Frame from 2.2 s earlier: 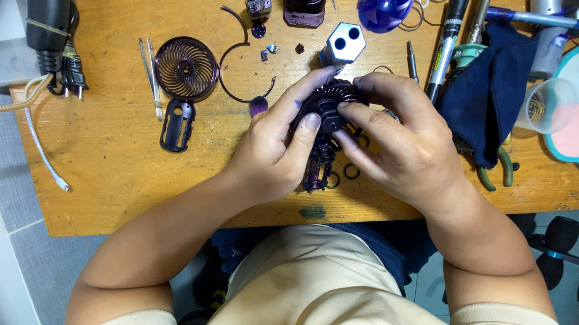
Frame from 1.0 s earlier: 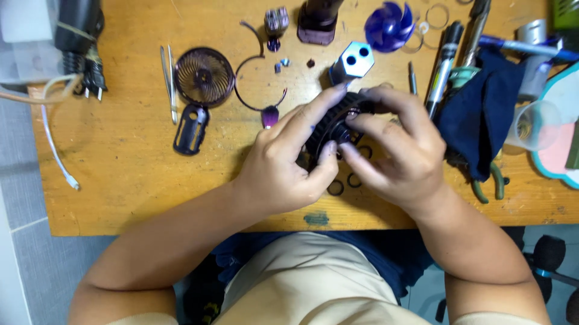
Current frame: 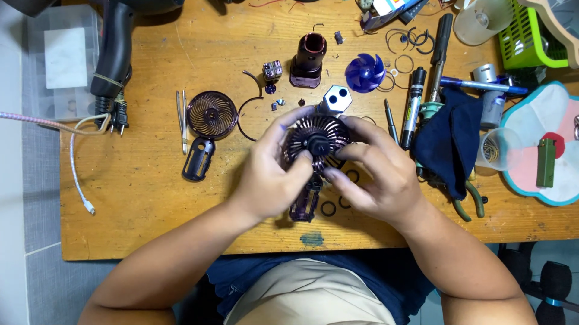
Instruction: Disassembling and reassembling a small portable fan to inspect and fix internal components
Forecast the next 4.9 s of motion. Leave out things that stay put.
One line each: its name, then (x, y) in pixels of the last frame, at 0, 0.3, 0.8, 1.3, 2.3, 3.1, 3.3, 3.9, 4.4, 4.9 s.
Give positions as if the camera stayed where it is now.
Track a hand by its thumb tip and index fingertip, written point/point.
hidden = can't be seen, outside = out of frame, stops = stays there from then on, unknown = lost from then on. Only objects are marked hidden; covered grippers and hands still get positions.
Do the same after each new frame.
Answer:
dark purple fan housing with handle: (316, 153) (311, 159) (313, 165) (316, 169) (346, 193) (346, 196) (346, 196) (345, 195) (346, 195) (349, 201)
left hand: (305, 155)/(312, 107) (306, 151)/(320, 119) (310, 158)/(327, 131) (312, 155)/(329, 126) (315, 182)/(328, 176) (317, 175)/(326, 183) (313, 170)/(326, 182) (321, 173)/(329, 183) (319, 173)/(331, 183) (317, 186)/(328, 185)
right hand: (329, 168)/(337, 152) (325, 177)/(329, 149) (327, 190)/(333, 158) (328, 195)/(337, 163) (368, 209)/(361, 181) (369, 214)/(357, 183) (369, 214)/(358, 184) (369, 212)/(358, 187) (370, 213)/(359, 189) (374, 218)/(361, 184)

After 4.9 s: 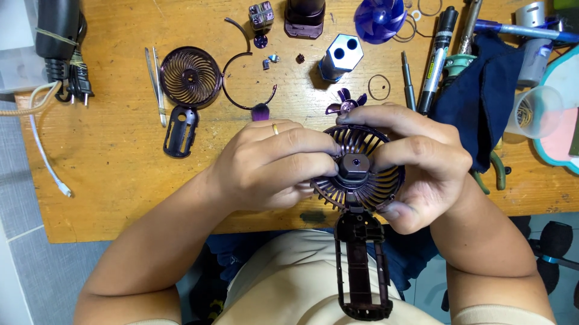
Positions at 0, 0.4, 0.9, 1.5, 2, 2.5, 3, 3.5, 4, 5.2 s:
dark purple fan housing with handle: (356, 185) (357, 190) (357, 193) (357, 192) (356, 186) (353, 184) (349, 179) (349, 176) (348, 173) (343, 136)
left hand: (318, 168)/(331, 166) (322, 181)/(335, 174) (315, 173)/(333, 180) (316, 171)/(334, 180) (317, 167)/(335, 177) (320, 175)/(335, 176) (320, 171)/(333, 172) (317, 162)/(334, 167) (315, 157)/(334, 166) (336, 169)/(339, 94)
right hand: (386, 206)/(371, 163) (392, 218)/(373, 165) (393, 223)/(375, 166) (394, 222)/(373, 166) (389, 210)/(372, 175) (384, 204)/(369, 176) (377, 195)/(363, 172) (376, 193)/(361, 172) (376, 190)/(354, 171) (349, 147)/(372, 130)

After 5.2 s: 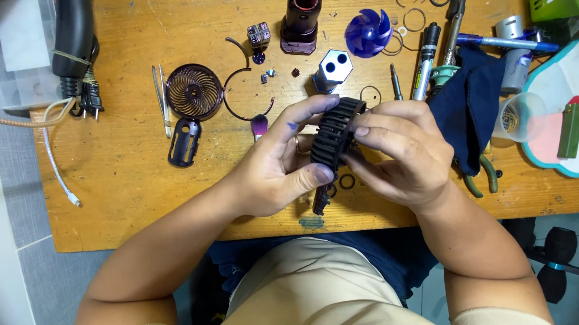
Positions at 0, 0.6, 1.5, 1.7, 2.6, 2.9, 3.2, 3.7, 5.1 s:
dark purple fan housing with handle: (335, 140) (336, 142) (331, 137) (325, 142) (315, 135) (323, 138) (326, 134) (328, 143) (325, 143)
left hand: (329, 171)/(330, 102) (336, 180)/(334, 109) (326, 164)/(331, 97) (325, 180)/(332, 105) (311, 138)/(320, 84) (311, 149)/(322, 87) (313, 151)/(330, 98) (316, 160)/(334, 105) (310, 157)/(330, 116)
right hand: (342, 150)/(362, 134) (344, 151)/(350, 137) (334, 147)/(338, 131) (334, 157)/(334, 138) (347, 140)/(357, 120) (343, 134)/(360, 101) (344, 134)/(350, 101) (343, 140)/(342, 110) (342, 145)/(342, 123)

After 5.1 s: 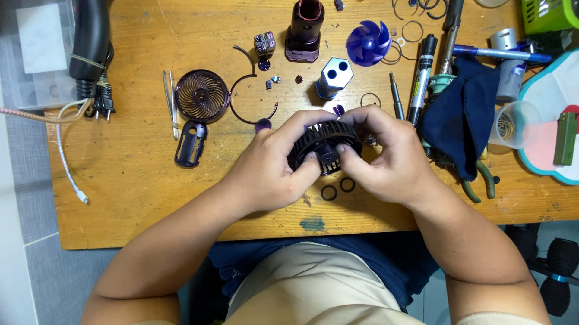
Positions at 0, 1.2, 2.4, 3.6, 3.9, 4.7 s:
left hand: (311, 159)/(331, 120) (309, 160)/(339, 117) (309, 171)/(335, 109) (312, 169)/(338, 112) (314, 164)/(337, 110) (307, 146)/(327, 129)
right hand: (342, 148)/(342, 127) (342, 149)/(341, 126) (339, 157)/(331, 133) (342, 152)/(338, 135) (344, 148)/(338, 126) (329, 179)/(334, 131)

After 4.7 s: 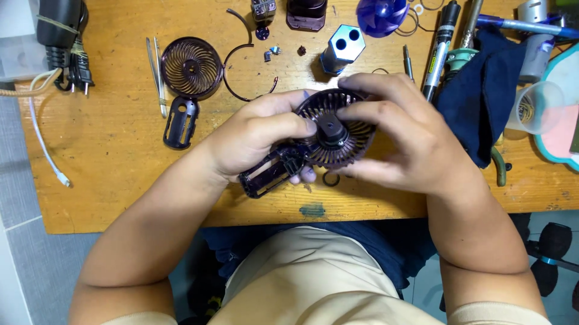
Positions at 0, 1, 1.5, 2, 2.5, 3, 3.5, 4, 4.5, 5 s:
dark purple fan housing with handle: (323, 136) (345, 119) (343, 118) (344, 106) (335, 119) (326, 123) (322, 127) (321, 130) (334, 110) (330, 117)
left hand: (311, 129)/(334, 111) (316, 150)/(327, 130) (320, 144)/(332, 130) (314, 129)/(326, 120) (318, 145)/(333, 66) (308, 142)/(324, 76) (295, 149)/(325, 81) (294, 152)/(325, 84) (327, 128)/(329, 73) (326, 127)/(334, 102)
right hand: (335, 167)/(342, 113) (347, 138)/(362, 121) (352, 131)/(362, 120) (344, 149)/(374, 92) (343, 149)/(358, 100) (337, 137)/(344, 112) (332, 136)/(327, 121) (333, 136)/(325, 121) (370, 115)/(379, 88) (356, 118)/(353, 109)

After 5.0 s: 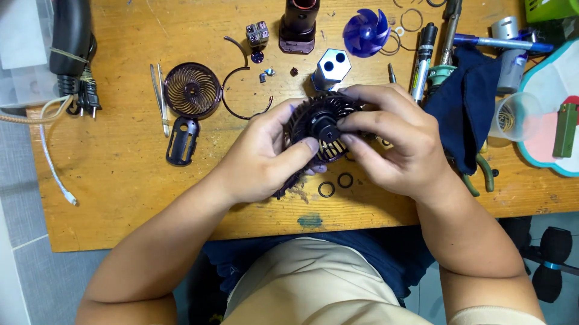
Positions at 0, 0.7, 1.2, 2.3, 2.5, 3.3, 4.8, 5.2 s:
dark purple fan housing with handle: (321, 133) (322, 130) (336, 122) (280, 96) (278, 95) (275, 98) (274, 102) (283, 106)
black rubber O-ring: (326, 190) (326, 190) (326, 190) (326, 190) (326, 190) (318, 184) hidden (364, 152)
black rubber O-ring: (330, 153) (330, 153) (330, 153) (330, 153) (330, 153) hidden (327, 151) (363, 153)
left hand: (318, 142)/(325, 119) (318, 148)/(319, 106) (331, 156)/(331, 97) (269, 104)/(272, 76) (270, 100)/(265, 71) (273, 99)/(265, 67) (271, 98)/(264, 69) (278, 107)/(268, 67)
right hand: (345, 133)/(342, 125) (331, 135)/(342, 120) (335, 129)/(348, 110) (408, 81)/(418, 81) (394, 91)/(403, 91) (315, 173)/(327, 168) (326, 153)/(337, 142) (358, 158)/(368, 147)

